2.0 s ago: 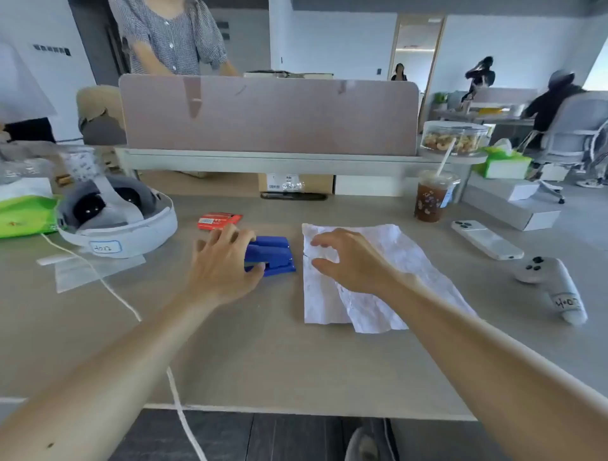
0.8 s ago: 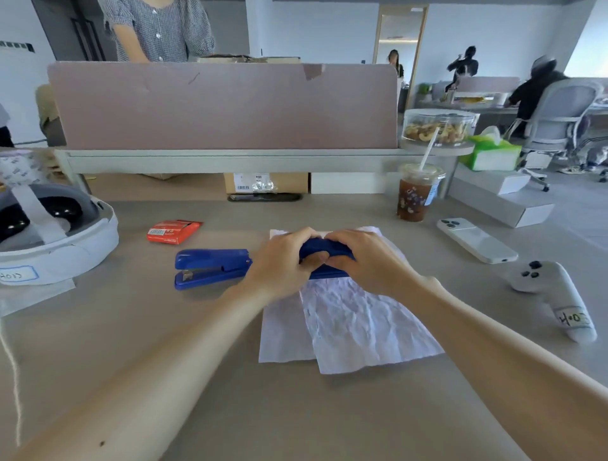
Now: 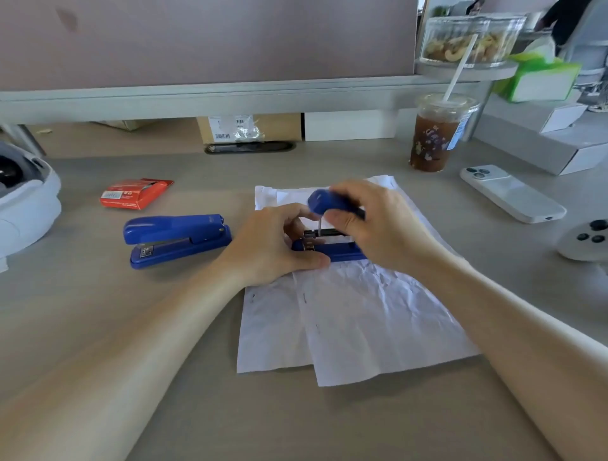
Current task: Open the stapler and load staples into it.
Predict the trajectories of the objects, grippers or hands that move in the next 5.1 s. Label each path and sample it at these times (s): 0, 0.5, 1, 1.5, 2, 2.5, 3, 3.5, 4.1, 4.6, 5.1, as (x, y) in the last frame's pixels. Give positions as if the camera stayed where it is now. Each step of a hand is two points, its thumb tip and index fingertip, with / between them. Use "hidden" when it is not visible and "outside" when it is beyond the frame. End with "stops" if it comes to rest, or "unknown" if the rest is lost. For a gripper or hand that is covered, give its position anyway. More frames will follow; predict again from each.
blue stapler: (333, 242) (354, 241) (350, 237) (348, 240) (338, 258) stops
red staple box: (135, 193) (135, 193) (135, 193) (135, 193) (135, 193) (141, 189) (147, 182) (244, 133) (297, 192) (304, 194) (302, 192)
left hand: (331, 258)/(323, 219) (326, 259)/(321, 218) (314, 257)/(308, 218) (318, 260)/(307, 232) (217, 164)/(221, 172) (159, 191)/(127, 177) (156, 191)/(132, 168) (257, 150)/(237, 116) (312, 203)/(300, 182) (312, 204)/(316, 188) (309, 203)/(318, 188)
right hand: (328, 210)/(324, 209) (400, 188)/(401, 177) (410, 242)/(409, 222) (389, 237)/(386, 222) (285, 192)/(283, 199) (179, 195)/(184, 200) (193, 195)/(198, 208) (275, 173)/(270, 181) (319, 194)/(315, 199) (327, 191)/(319, 189) (327, 189)/(320, 191)

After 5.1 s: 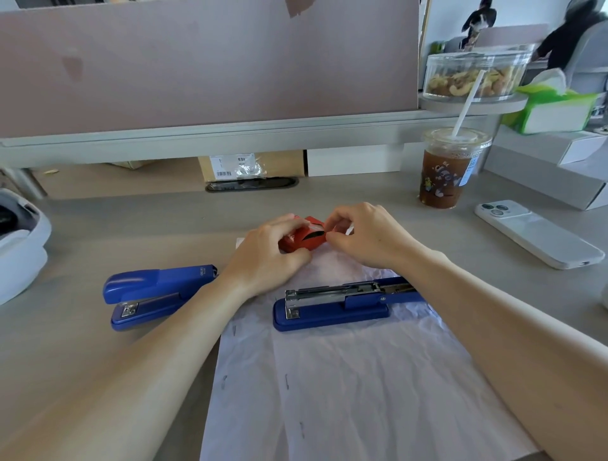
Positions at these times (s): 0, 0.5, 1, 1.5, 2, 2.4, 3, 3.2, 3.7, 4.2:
left hand: (311, 249)/(321, 232) (307, 253)/(317, 225) (313, 257)/(318, 228) (318, 254)/(319, 226) (312, 250)/(316, 250) (297, 242)/(305, 244) (311, 247)/(311, 238) (312, 249)/(308, 241) (299, 237)/(297, 238) (304, 222)/(305, 222)
right hand: (330, 232)/(323, 234) (324, 245)/(319, 249) (319, 242)/(308, 239) (325, 241)/(324, 246) (322, 241)/(322, 245) (318, 246)/(316, 241) (326, 236)/(318, 233) (322, 248)/(316, 242) (323, 247)/(320, 250) (317, 234)/(313, 229)

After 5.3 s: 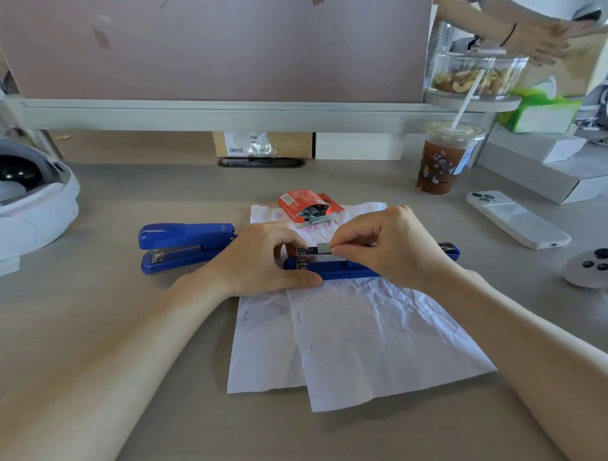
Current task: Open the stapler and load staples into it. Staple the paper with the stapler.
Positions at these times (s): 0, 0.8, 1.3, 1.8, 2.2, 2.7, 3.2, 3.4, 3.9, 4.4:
blue stapler: (337, 267) (328, 268) (346, 264) (354, 263) (349, 262) (329, 257) (323, 262) (323, 262) (342, 249) (449, 245)
wrinkled white paper sheet: (375, 314) (375, 314) (375, 314) (375, 314) (375, 314) (375, 314) (375, 314) (375, 314) (375, 314) (360, 300)
strip of metal staples: (321, 249) (307, 251) hidden hidden hidden hidden hidden hidden hidden hidden
left hand: (322, 278)/(311, 259) (320, 279)/(310, 259) (319, 279)/(309, 258) (319, 279)/(311, 261) (319, 278)/(311, 260) (316, 277)/(312, 257) (315, 281)/(301, 261) (316, 281)/(301, 260) (315, 287)/(317, 234) (302, 275)/(317, 240)
right hand: (337, 247)/(331, 246) (326, 258)/(312, 254) (373, 264)/(361, 232) (428, 260)/(418, 249) (391, 213)/(391, 200) (336, 242)/(313, 228) (327, 251)/(306, 238) (326, 251)/(304, 239) (351, 252)/(338, 239) (453, 253)/(443, 237)

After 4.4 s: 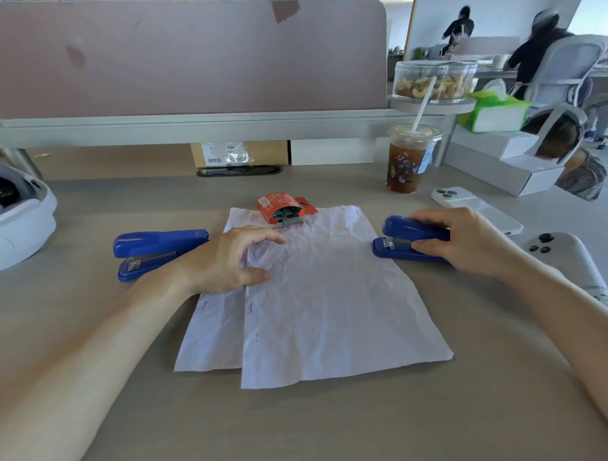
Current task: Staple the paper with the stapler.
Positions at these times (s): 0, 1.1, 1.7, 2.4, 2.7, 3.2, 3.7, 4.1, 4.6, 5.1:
blue stapler: (413, 239) (431, 243) (421, 245) (419, 246) (415, 253) (399, 256) (395, 256) (386, 254) (402, 254) (435, 241)
left hand: (274, 274)/(288, 240) (373, 239)/(373, 240) (372, 237)/(370, 239) (385, 277)/(386, 231) (384, 278)/(380, 229) (383, 279)/(376, 223) (382, 280)/(366, 221) (384, 279)/(367, 223) (383, 278)/(366, 225) (380, 272)/(372, 224)
right hand: (413, 245)/(404, 231) (425, 247)/(417, 235) (415, 252)/(404, 238) (407, 210)/(404, 239) (394, 216)/(383, 230) (386, 220)/(372, 235) (388, 222)/(385, 240) (388, 226)/(389, 241) (386, 219)/(395, 236) (425, 195)/(430, 212)

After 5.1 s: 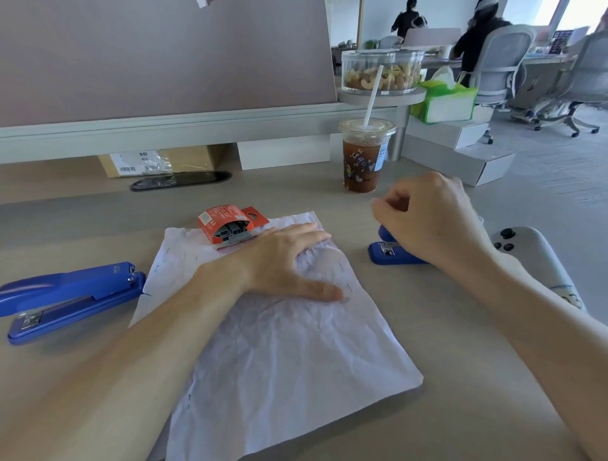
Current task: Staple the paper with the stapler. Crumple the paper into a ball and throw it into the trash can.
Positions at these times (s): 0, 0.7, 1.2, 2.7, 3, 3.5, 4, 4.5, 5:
wrinkled white paper sheet: (290, 328) (318, 327) (352, 307) (332, 260) (343, 244) (349, 239) (336, 230) (346, 228) (342, 212)
left hand: (340, 292)/(330, 233) (323, 246)/(310, 221) (368, 234)/(367, 186) (353, 158)/(351, 178) (309, 173)/(269, 116) (306, 198)/(314, 202) (256, 173)/(286, 170) (308, 203)/(305, 187) (313, 178)/(332, 169)
right hand: (382, 199)/(389, 217) (352, 254)/(348, 260) (361, 232)/(355, 238) (365, 193)/(366, 202) (392, 167)/(400, 199) (389, 189)/(382, 193) (417, 210)/(409, 200) (413, 198)/(395, 176) (357, 202)/(348, 198)

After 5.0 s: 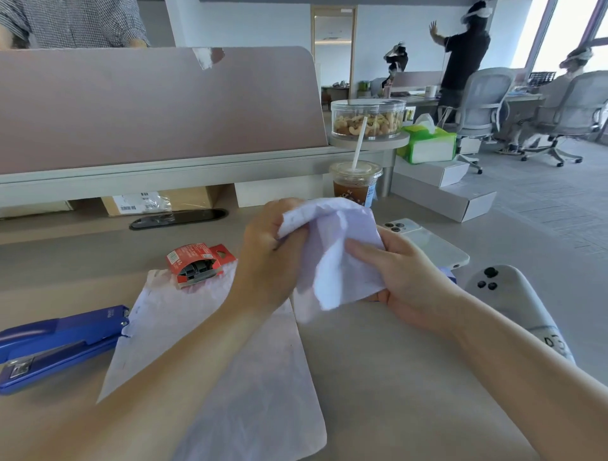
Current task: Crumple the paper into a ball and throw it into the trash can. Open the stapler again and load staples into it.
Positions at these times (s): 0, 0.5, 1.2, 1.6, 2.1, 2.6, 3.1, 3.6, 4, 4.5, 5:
blue stapler: (451, 279) (451, 279) (451, 279) (451, 279) (451, 279) (451, 279) (451, 279) (451, 279) (451, 279) (451, 279) (354, 319)
wrinkled white paper sheet: (333, 252) (335, 234) (519, 271) outside outside outside outside outside hidden hidden hidden
left hand: (302, 224)/(320, 215) (325, 256)/(319, 240) (533, 310)/(600, 331) outside unknown
right hand: (344, 246)/(334, 243) (340, 264)/(314, 243) (581, 308)/(552, 288) unknown

